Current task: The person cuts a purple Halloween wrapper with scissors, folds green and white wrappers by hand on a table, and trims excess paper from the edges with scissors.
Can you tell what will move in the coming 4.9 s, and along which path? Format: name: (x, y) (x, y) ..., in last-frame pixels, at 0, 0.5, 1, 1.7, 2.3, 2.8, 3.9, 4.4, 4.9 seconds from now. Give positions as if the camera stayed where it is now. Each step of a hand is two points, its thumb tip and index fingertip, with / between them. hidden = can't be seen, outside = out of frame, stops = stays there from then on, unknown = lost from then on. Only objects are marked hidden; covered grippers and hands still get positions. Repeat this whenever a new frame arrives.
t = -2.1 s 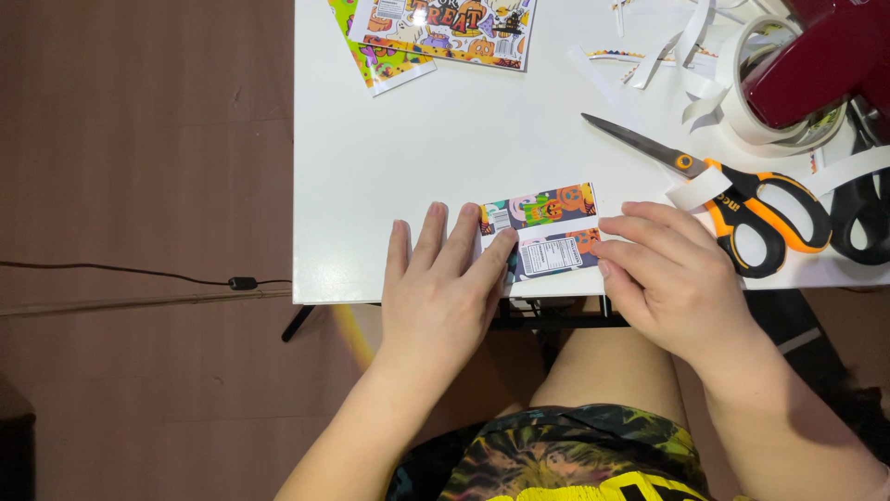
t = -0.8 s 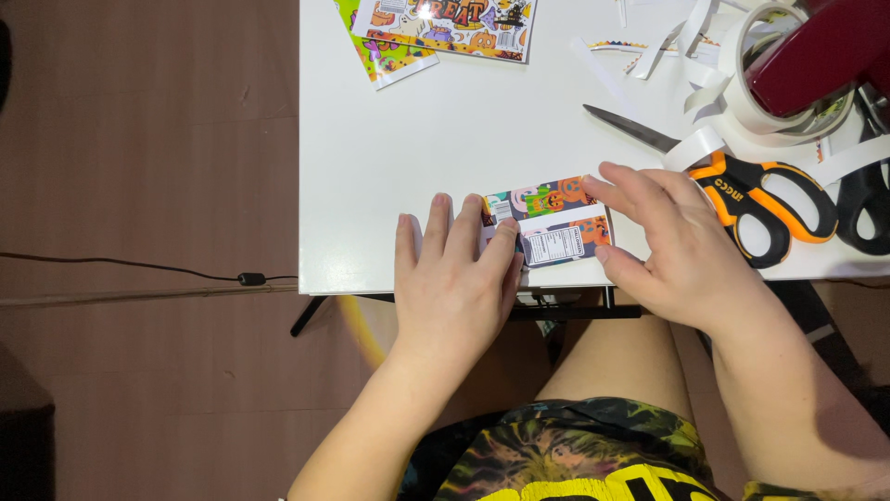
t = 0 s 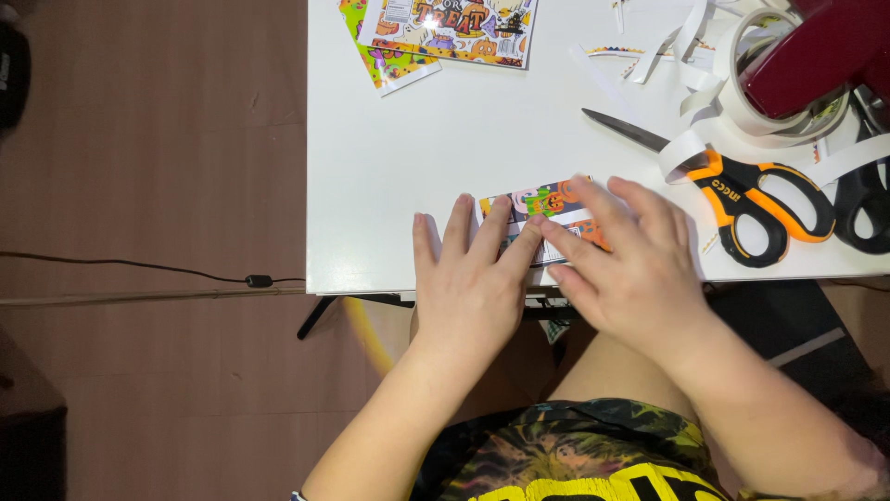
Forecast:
purple Trick or Treat wrapper: (540, 223) (542, 222) (544, 222) (614, 350) (616, 347) (606, 369) (600, 373) (636, 402) (603, 366)
left hand: (519, 257)/(530, 219) (522, 256)/(528, 219) (520, 257)/(529, 219) (585, 365)/(581, 334) (581, 360)/(580, 328) (588, 359)/(587, 350) (564, 347)/(559, 335) (566, 392)/(558, 408) (542, 387)/(530, 394)
right hand: (555, 255)/(542, 223) (564, 267)/(566, 233) (592, 281)/(600, 247) (646, 316)/(653, 255) (646, 334)/(648, 258) (601, 357)/(594, 345) (606, 330)/(584, 300) (628, 330)/(607, 286) (637, 315)/(607, 287)

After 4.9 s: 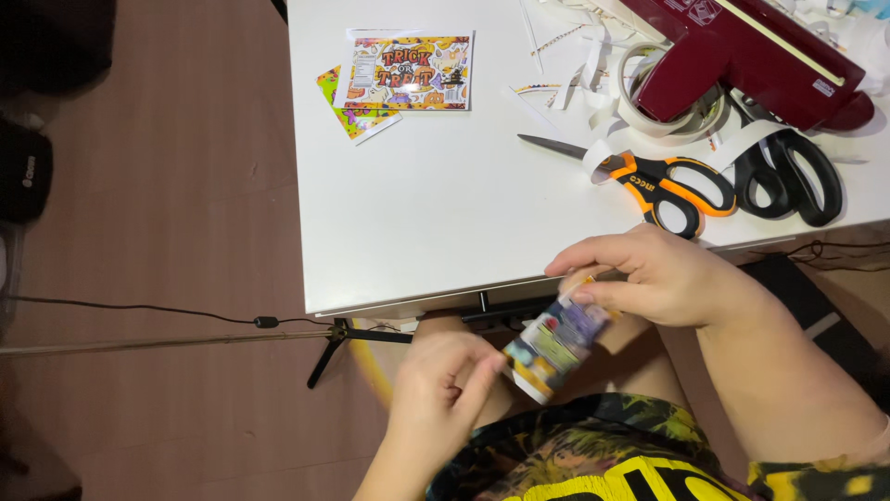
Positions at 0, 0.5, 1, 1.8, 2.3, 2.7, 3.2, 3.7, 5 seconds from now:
purple Trick or Treat wrapper: (559, 340) (488, 240) (490, 243) (496, 243) (497, 242) (494, 245) (497, 245) (493, 244) (488, 242)
left hand: (501, 356)/(494, 365) (529, 297)/(511, 258) (451, 300)/(450, 272) (481, 260)/(470, 224) (480, 254)/(482, 216) (482, 256)/(482, 213) (483, 255)/(477, 220) (515, 298)/(471, 219) (483, 271)/(478, 236)
right hand: (579, 293)/(552, 273) (533, 272)/(522, 260) (529, 265)/(526, 263) (506, 261)/(498, 207) (500, 289)/(511, 218) (524, 261)/(510, 231) (517, 266)/(504, 237) (528, 255)/(507, 223) (509, 260)/(499, 224)

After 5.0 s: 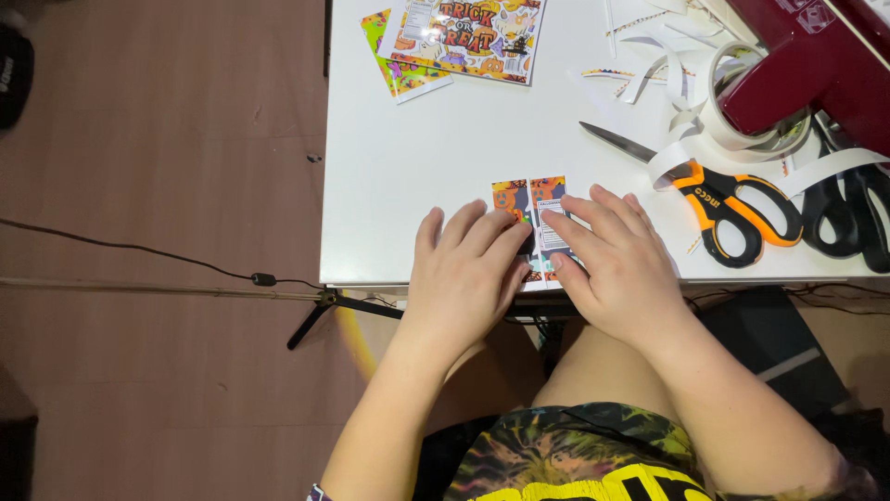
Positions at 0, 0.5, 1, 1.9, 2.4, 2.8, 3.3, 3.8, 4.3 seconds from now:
purple Trick or Treat wrapper: (533, 234) (534, 220) (536, 217) (544, 222) (547, 224) (544, 220) (572, 271) (509, 187) (408, 154)
left hand: (523, 264)/(525, 225) (543, 264)/(527, 201) (544, 272)/(529, 196) (510, 190)/(490, 144) (505, 177)/(492, 137) (515, 290)/(535, 248) (531, 280)/(529, 281) (462, 240)/(455, 206) (423, 188)/(428, 150)
right hand: (551, 256)/(546, 216) (559, 253)/(550, 207) (569, 250)/(537, 226) (587, 271)/(559, 277) (584, 275)/(562, 279) (560, 295)/(556, 271) (604, 299)/(602, 299) (586, 178)/(591, 160) (468, 46)/(471, 12)

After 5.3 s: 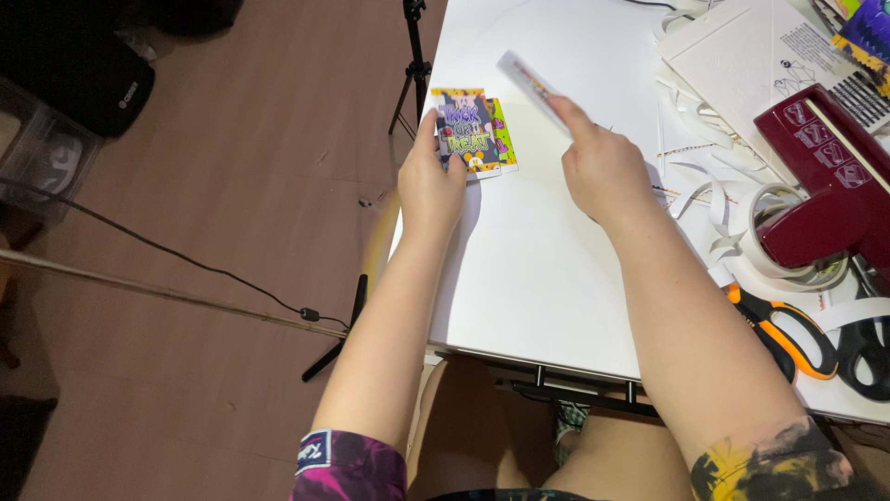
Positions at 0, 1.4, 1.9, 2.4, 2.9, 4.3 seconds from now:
orange and white Trick or Treat wrapper: (540, 95) (549, 135) (548, 140) (548, 136) (535, 155) (551, 306)
left hand: (451, 162)/(434, 116) (441, 164)/(445, 147) (441, 165)/(447, 147) (475, 182)/(477, 148) (479, 179)/(478, 150) (490, 336)/(488, 299)
right hand: (581, 151)/(558, 99) (542, 176)/(539, 155) (550, 173)/(544, 156) (553, 166)/(532, 143) (604, 165)/(581, 143) (568, 373)/(568, 365)

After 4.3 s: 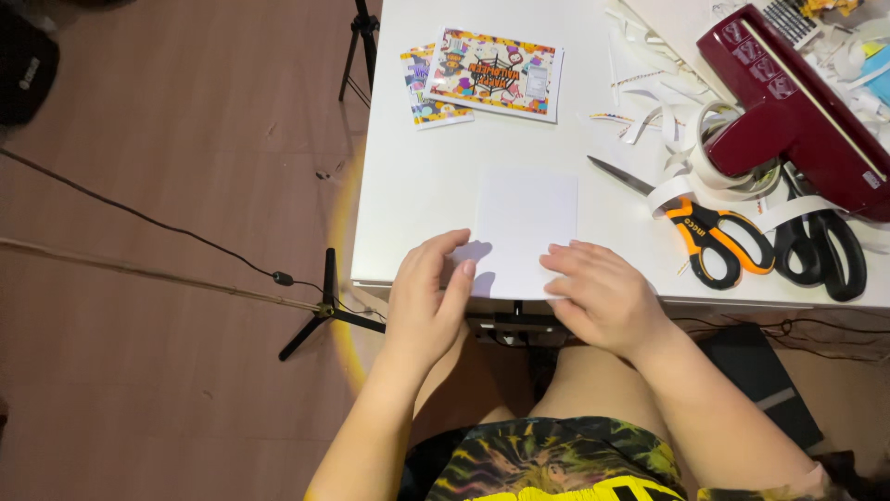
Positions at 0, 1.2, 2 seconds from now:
left hand: (470, 264)/(464, 232) (495, 242)/(510, 218) (490, 226)/(491, 221)
right hand: (545, 293)/(544, 286) (544, 243)/(546, 220) (541, 242)/(540, 227)

